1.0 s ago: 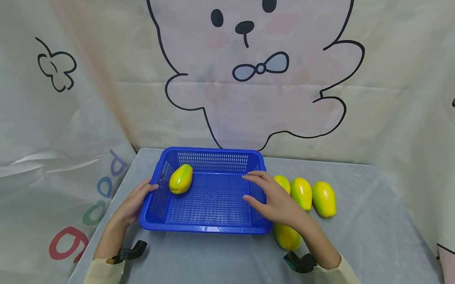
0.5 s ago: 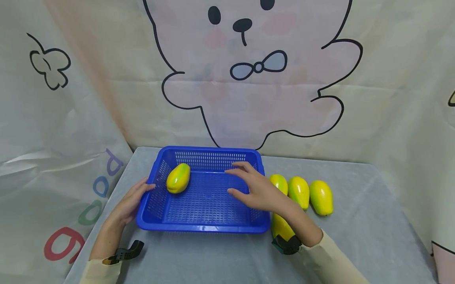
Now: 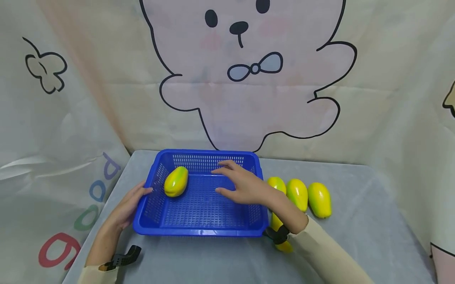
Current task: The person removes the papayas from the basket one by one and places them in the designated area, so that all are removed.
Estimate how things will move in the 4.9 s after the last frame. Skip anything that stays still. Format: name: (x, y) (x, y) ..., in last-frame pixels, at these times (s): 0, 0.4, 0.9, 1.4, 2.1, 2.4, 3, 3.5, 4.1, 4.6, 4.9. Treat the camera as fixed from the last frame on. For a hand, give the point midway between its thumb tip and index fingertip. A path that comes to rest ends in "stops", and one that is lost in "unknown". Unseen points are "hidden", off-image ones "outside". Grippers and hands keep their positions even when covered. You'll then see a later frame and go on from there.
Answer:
right hand: (216, 183) (202, 186) (194, 186) (183, 187) (177, 188) (178, 187) (178, 184) (176, 185) (179, 186) stops

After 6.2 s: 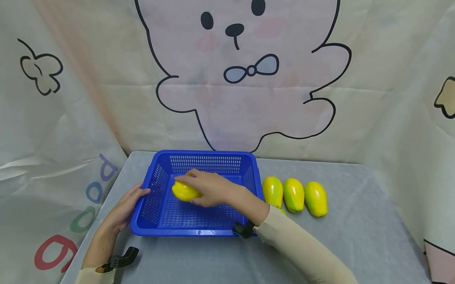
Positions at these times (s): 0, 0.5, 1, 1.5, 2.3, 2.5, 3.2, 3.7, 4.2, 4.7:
yellow-green papaya: (187, 190) (192, 191) (199, 191) (205, 193) (227, 191) (232, 192) (249, 194) (272, 200) (284, 207) (295, 208)
right hand: (185, 191) (190, 192) (197, 192) (204, 194) (227, 192) (233, 191) (254, 192) (278, 197) (291, 201) (302, 202)

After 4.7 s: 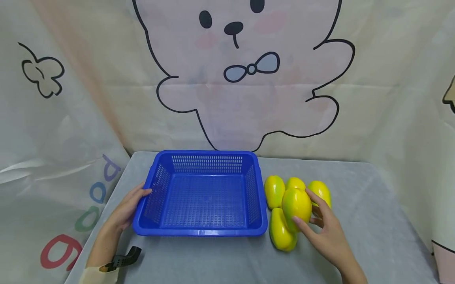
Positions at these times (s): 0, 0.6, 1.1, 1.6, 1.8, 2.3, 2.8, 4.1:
yellow-green papaya: (296, 209) (308, 217) (307, 223) (306, 227) (306, 230) stops
right hand: (303, 203) (315, 211) (313, 216) (310, 219) (310, 221) (307, 223) (308, 221) (313, 218)

